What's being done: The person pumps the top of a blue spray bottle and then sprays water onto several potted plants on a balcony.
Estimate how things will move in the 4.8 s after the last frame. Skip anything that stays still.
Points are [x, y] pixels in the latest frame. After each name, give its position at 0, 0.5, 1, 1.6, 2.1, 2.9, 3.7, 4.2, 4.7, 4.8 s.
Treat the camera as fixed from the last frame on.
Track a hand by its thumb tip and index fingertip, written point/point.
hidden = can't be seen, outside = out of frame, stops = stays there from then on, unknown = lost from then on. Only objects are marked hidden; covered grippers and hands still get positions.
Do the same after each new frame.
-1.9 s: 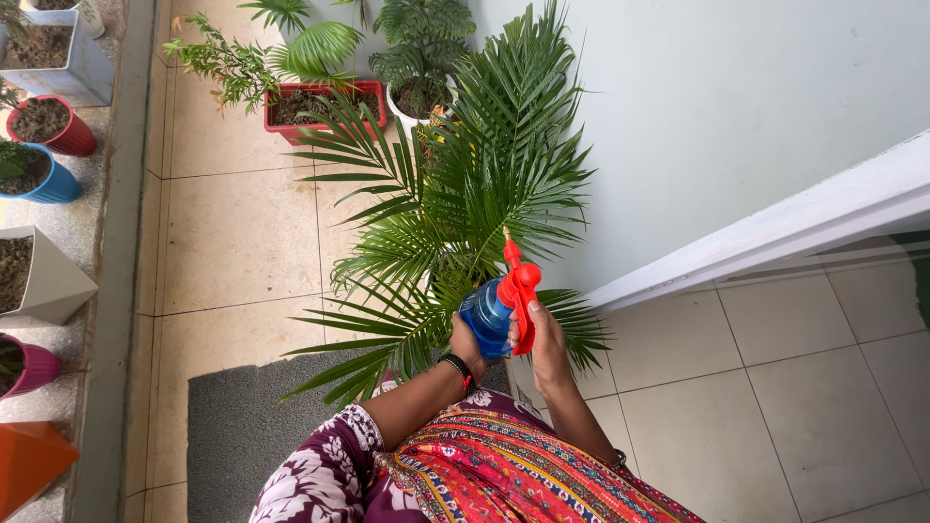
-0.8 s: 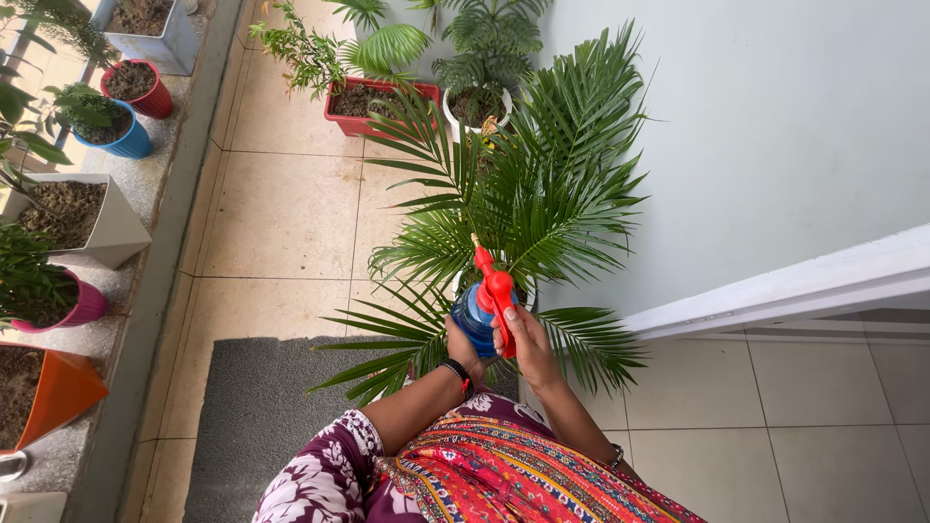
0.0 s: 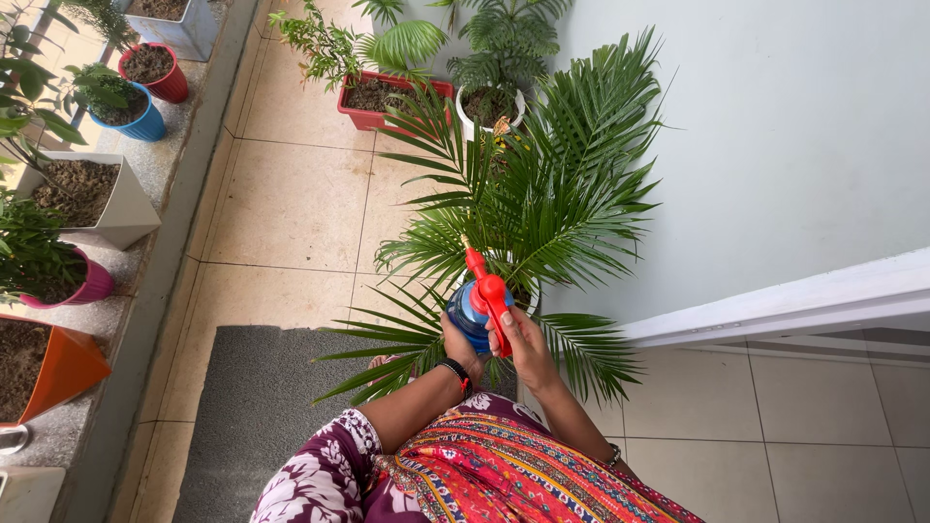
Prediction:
blue spray bottle with red pump top: [478, 305] [477, 306] [477, 320] [483, 337] [481, 331] [483, 329] [495, 328] [500, 330] stops
left hand: [441, 313]/[476, 306] [439, 316]/[470, 315] [437, 325]/[463, 333] [442, 341]/[455, 359] [444, 337]/[452, 356] [449, 340]/[454, 358] [457, 340]/[461, 353] stops
right hand: [506, 315]/[488, 328] [510, 312]/[489, 329] [506, 314]/[487, 330] [505, 321]/[489, 339] [505, 314]/[489, 330] [499, 304]/[488, 324] [515, 300]/[501, 318] [522, 301]/[508, 318] [529, 301]/[513, 321] [530, 301]/[513, 320]

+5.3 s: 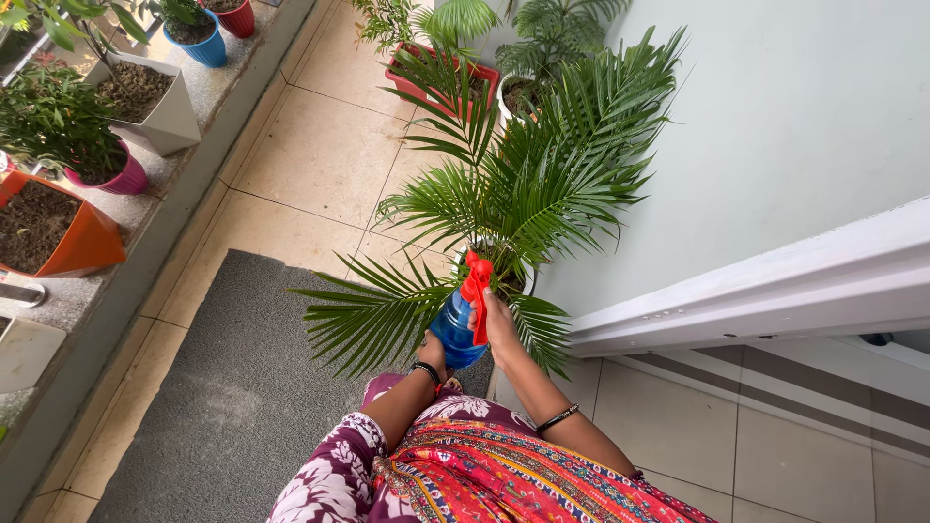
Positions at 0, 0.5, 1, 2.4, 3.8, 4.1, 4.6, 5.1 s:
blue spray bottle with red pump top: [464, 317] [466, 315] [470, 315] [507, 313] [510, 298] [514, 298] stops
left hand: [424, 324]/[425, 339] [426, 323]/[426, 338] [429, 322]/[431, 333] [455, 300]/[487, 316] [459, 286]/[473, 309] [462, 286]/[481, 304] [468, 287]/[489, 307] [468, 281]/[480, 301]
right hand: [488, 290]/[474, 307] [494, 287]/[476, 307] [498, 289]/[480, 306] [552, 308]/[525, 314] [551, 297]/[523, 303] [552, 300]/[526, 305] [557, 305]/[530, 309] [559, 303]/[531, 306]

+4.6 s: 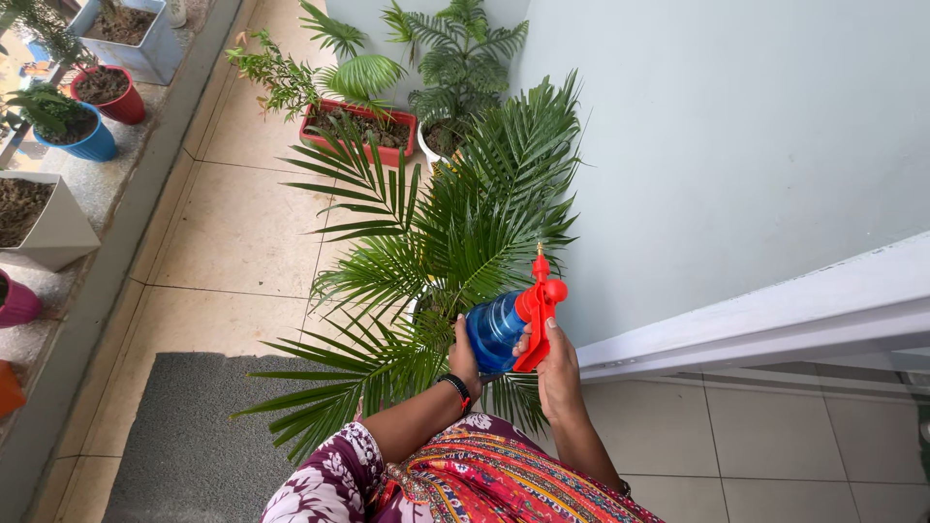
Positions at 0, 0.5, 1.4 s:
blue spray bottle with red pump top: [511, 323] [512, 316] [539, 340]
left hand: [457, 314]/[479, 329] [455, 308]/[469, 324] [482, 321]/[487, 343]
right hand: [554, 320]/[527, 329] [556, 318]/[528, 326] [589, 347]/[556, 350]

